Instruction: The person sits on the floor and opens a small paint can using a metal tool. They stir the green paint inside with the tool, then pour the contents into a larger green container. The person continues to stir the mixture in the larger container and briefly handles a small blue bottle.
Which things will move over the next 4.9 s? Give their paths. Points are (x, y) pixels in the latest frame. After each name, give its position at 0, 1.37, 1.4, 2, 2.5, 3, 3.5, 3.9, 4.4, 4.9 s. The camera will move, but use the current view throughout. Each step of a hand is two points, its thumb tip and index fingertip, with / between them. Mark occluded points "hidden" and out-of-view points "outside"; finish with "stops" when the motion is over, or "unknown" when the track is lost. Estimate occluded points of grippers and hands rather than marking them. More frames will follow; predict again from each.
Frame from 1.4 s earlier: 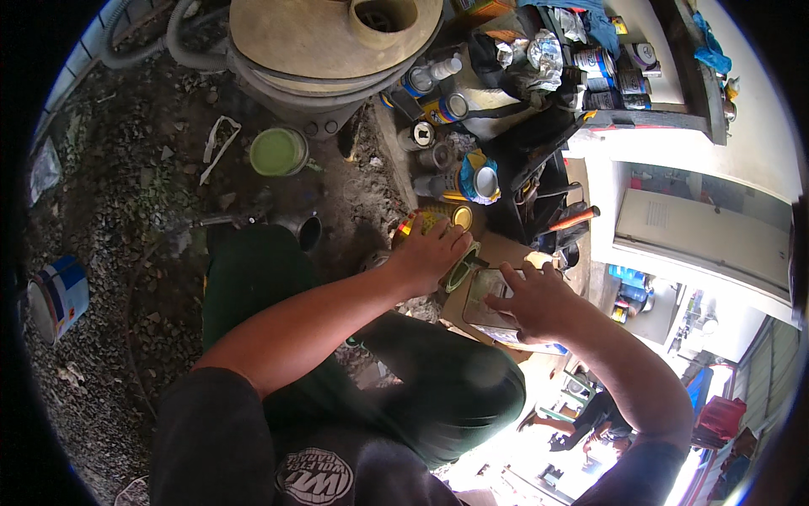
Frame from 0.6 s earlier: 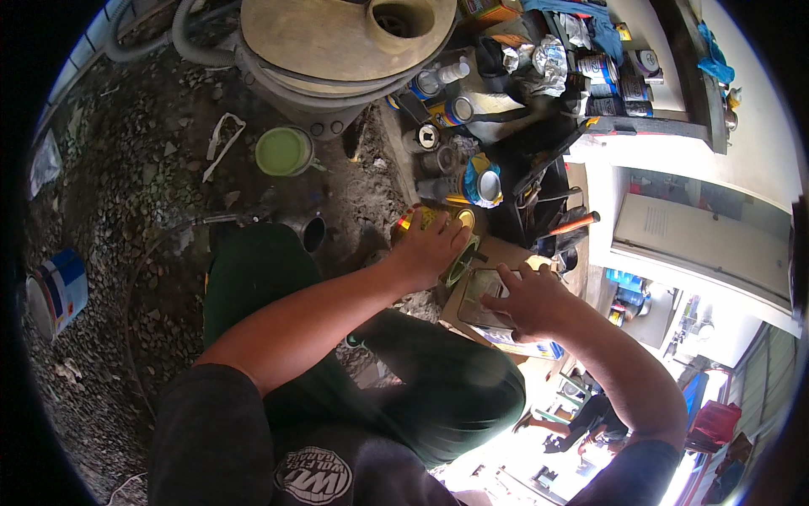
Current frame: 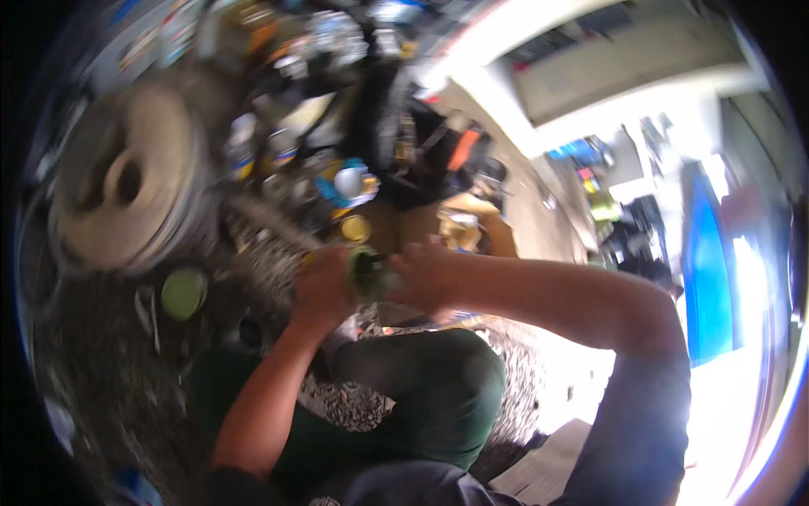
green-rimmed yellow paint can: (362, 273) (278, 242) (279, 244) (275, 283) (274, 285) (271, 293) (268, 291) (267, 290) (262, 285) (262, 286)
large rectangular Prime tin with blue cap: (423, 299) (415, 250) (415, 246) (408, 221) stops
flat metal stirring stick: (364, 271) (364, 271) (364, 271) (364, 271) hidden hidden hidden hidden hidden (285, 291)
left hand: (356, 289)/(348, 255) (290, 277)/(254, 226) (290, 278)/(255, 227) (284, 312)/(257, 256) (278, 309)/(267, 257) (274, 319)/(267, 267) (271, 318)/(262, 265) (270, 317)/(261, 264) stops
right hand: (442, 320)/(398, 301) (411, 273)/(434, 223) (412, 265)/(437, 218) (337, 255)/(347, 229) (300, 288)/(299, 281) (293, 305)/(292, 299) (292, 299)/(291, 292) (291, 304)/(290, 294) (290, 296)/(286, 283) (289, 310)/(283, 303)

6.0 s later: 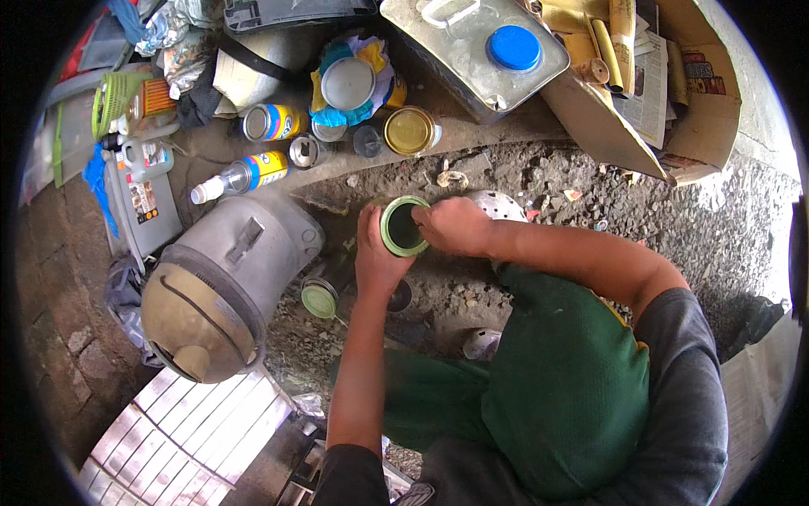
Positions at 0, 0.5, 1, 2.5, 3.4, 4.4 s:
green-rimmed yellow paint can: (404, 225) (403, 227) (402, 225) (402, 227) (401, 229) (367, 231)
left hand: (416, 250)/(375, 208) (416, 249)/(374, 209) (415, 249)/(371, 209) (416, 249)/(373, 210) (419, 250)/(367, 213) (384, 261)/(353, 250)
right hand: (428, 232)/(426, 219) (431, 231)/(423, 219) (428, 237)/(425, 227) (426, 232)/(421, 219) (428, 227)/(422, 216) (370, 136)/(341, 107)

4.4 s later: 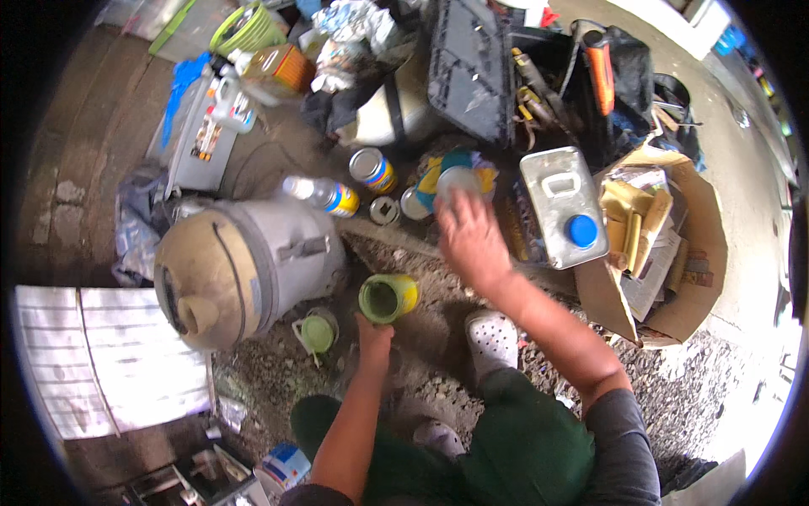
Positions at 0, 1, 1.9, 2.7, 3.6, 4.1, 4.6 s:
round multicolored rag: (440, 176) (471, 177) (443, 191) (454, 325) (466, 344) (435, 349) (456, 290)
round silver lid: (456, 185) (565, 190) (572, 201) stops
left hand: (391, 328)/(366, 306) (478, 192)/(468, 168) (461, 209)/(426, 191) (431, 340)/(471, 306) (463, 338)/(473, 336) (410, 344)/(434, 327) (421, 313)/(441, 293)
right hand: (451, 232)/(444, 197) (545, 213)/(587, 153) (529, 276)/(509, 221) (519, 290)/(445, 264) (463, 323)/(418, 266) (424, 329)/(430, 269) (459, 287)/(446, 277)

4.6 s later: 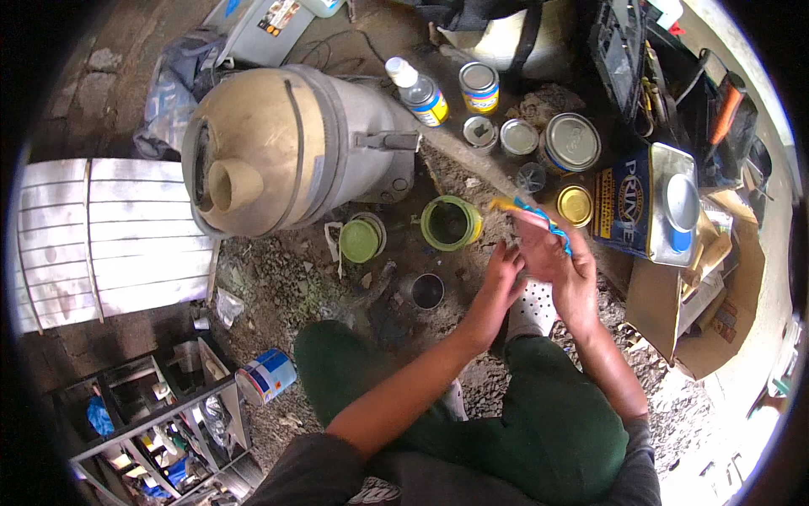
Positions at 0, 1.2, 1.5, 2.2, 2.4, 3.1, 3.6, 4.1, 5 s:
flat metal stirring stick: hidden hidden hidden hidden (463, 218) (481, 228) (489, 235) (493, 235) (539, 248)
round multicolored rag: (538, 240) (571, 143) (571, 143) (571, 143) (571, 143) (571, 143) (571, 143) (571, 143) (560, 136)
spray gun with metal cup: (412, 291) (417, 293) (416, 302) (423, 323) (432, 316) (438, 298) (446, 303) stops
left hand: (499, 253)/(513, 238) (393, 302)/(376, 275) (382, 303)/(377, 280) (391, 323)/(387, 299) (399, 318)/(394, 293) (412, 310)/(400, 280) (426, 296)/(409, 261) (433, 259)/(418, 226) (523, 128)/(525, 129)
right hand: (552, 238)/(540, 223) (540, 203)/(550, 156) (489, 242)/(491, 208) (460, 215)/(457, 207) (494, 204)/(494, 193) (517, 247)/(512, 241) (524, 253)/(523, 246) (526, 244)/(521, 243) (558, 278)/(549, 276)

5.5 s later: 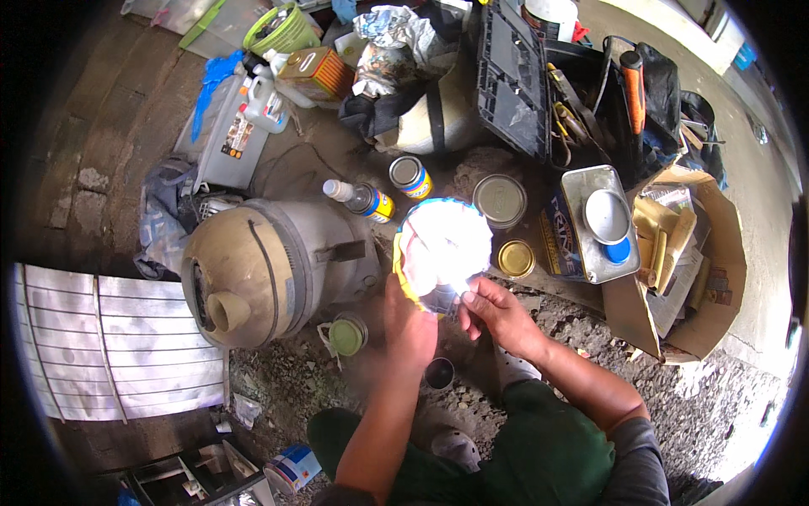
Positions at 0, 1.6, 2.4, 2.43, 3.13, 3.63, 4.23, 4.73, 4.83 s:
green-rimmed yellow paint can: (419, 304) (419, 304) (419, 304) (419, 304) (419, 304) (419, 304) (410, 304) (439, 323) (451, 323)
flat metal stirring stick: hidden (465, 285) (502, 223) (502, 224) (482, 199) (491, 204) stops
round multicolored rag: (442, 250) (427, 241) (496, 194) stops
spray gun with metal cup: (437, 373) (437, 373) (437, 373) (437, 373) (437, 373) (427, 373) (420, 396) (376, 373) (380, 366)
left hand: (416, 282)/(422, 252) (413, 249)/(414, 235) (448, 208)/(439, 203) (448, 218)/(440, 211) (453, 222)/(447, 212) (404, 389)/(383, 364) (396, 394)/(390, 376) (354, 389)/(347, 371) (354, 385)/(346, 368)
right hand: (466, 294)/(461, 306) (503, 309)/(493, 319) (537, 272)/(533, 241) (537, 268)/(533, 237) (521, 227)/(518, 203) (449, 329)/(450, 278) (424, 328)/(414, 283) (455, 351)/(450, 288) (465, 354)/(463, 286)

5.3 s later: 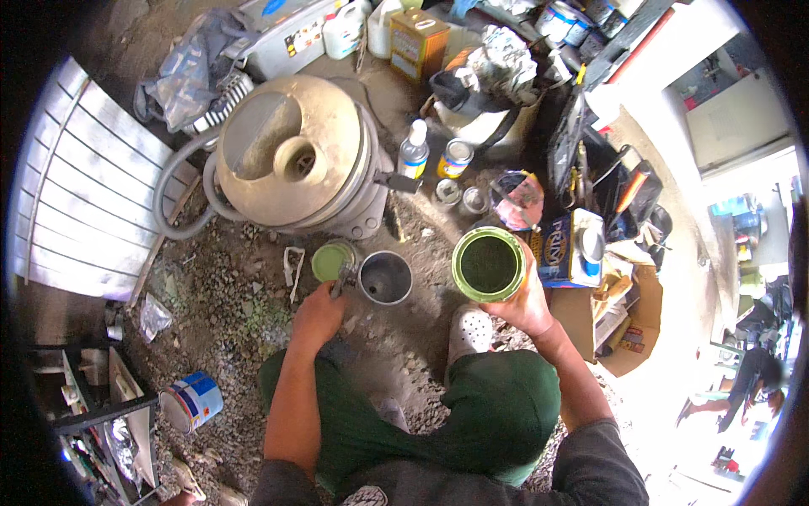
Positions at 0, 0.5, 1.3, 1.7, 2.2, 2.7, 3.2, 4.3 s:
green-rimmed yellow paint can: (489, 264) (619, 249) (474, 254) (468, 262) (456, 270) (460, 271) (486, 253) (423, 255)
spray gun with metal cup: (374, 277) (412, 264) (430, 258) (432, 262) (430, 265) (430, 267) (402, 259) (393, 283)
left hand: (345, 297)/(328, 284) (380, 290)/(368, 281) (391, 281)/(380, 258) (392, 284)/(381, 259) (392, 287)/(380, 259) (390, 287)/(377, 260) (361, 285)/(353, 267) (348, 306)/(342, 291)
right hand: (475, 303)/(511, 236) (553, 265)/(603, 201) (519, 283)/(524, 197) (522, 288)/(509, 202) (516, 297)/(494, 211) (522, 297)/(497, 211) (502, 289)/(537, 213) (442, 285)/(448, 251)

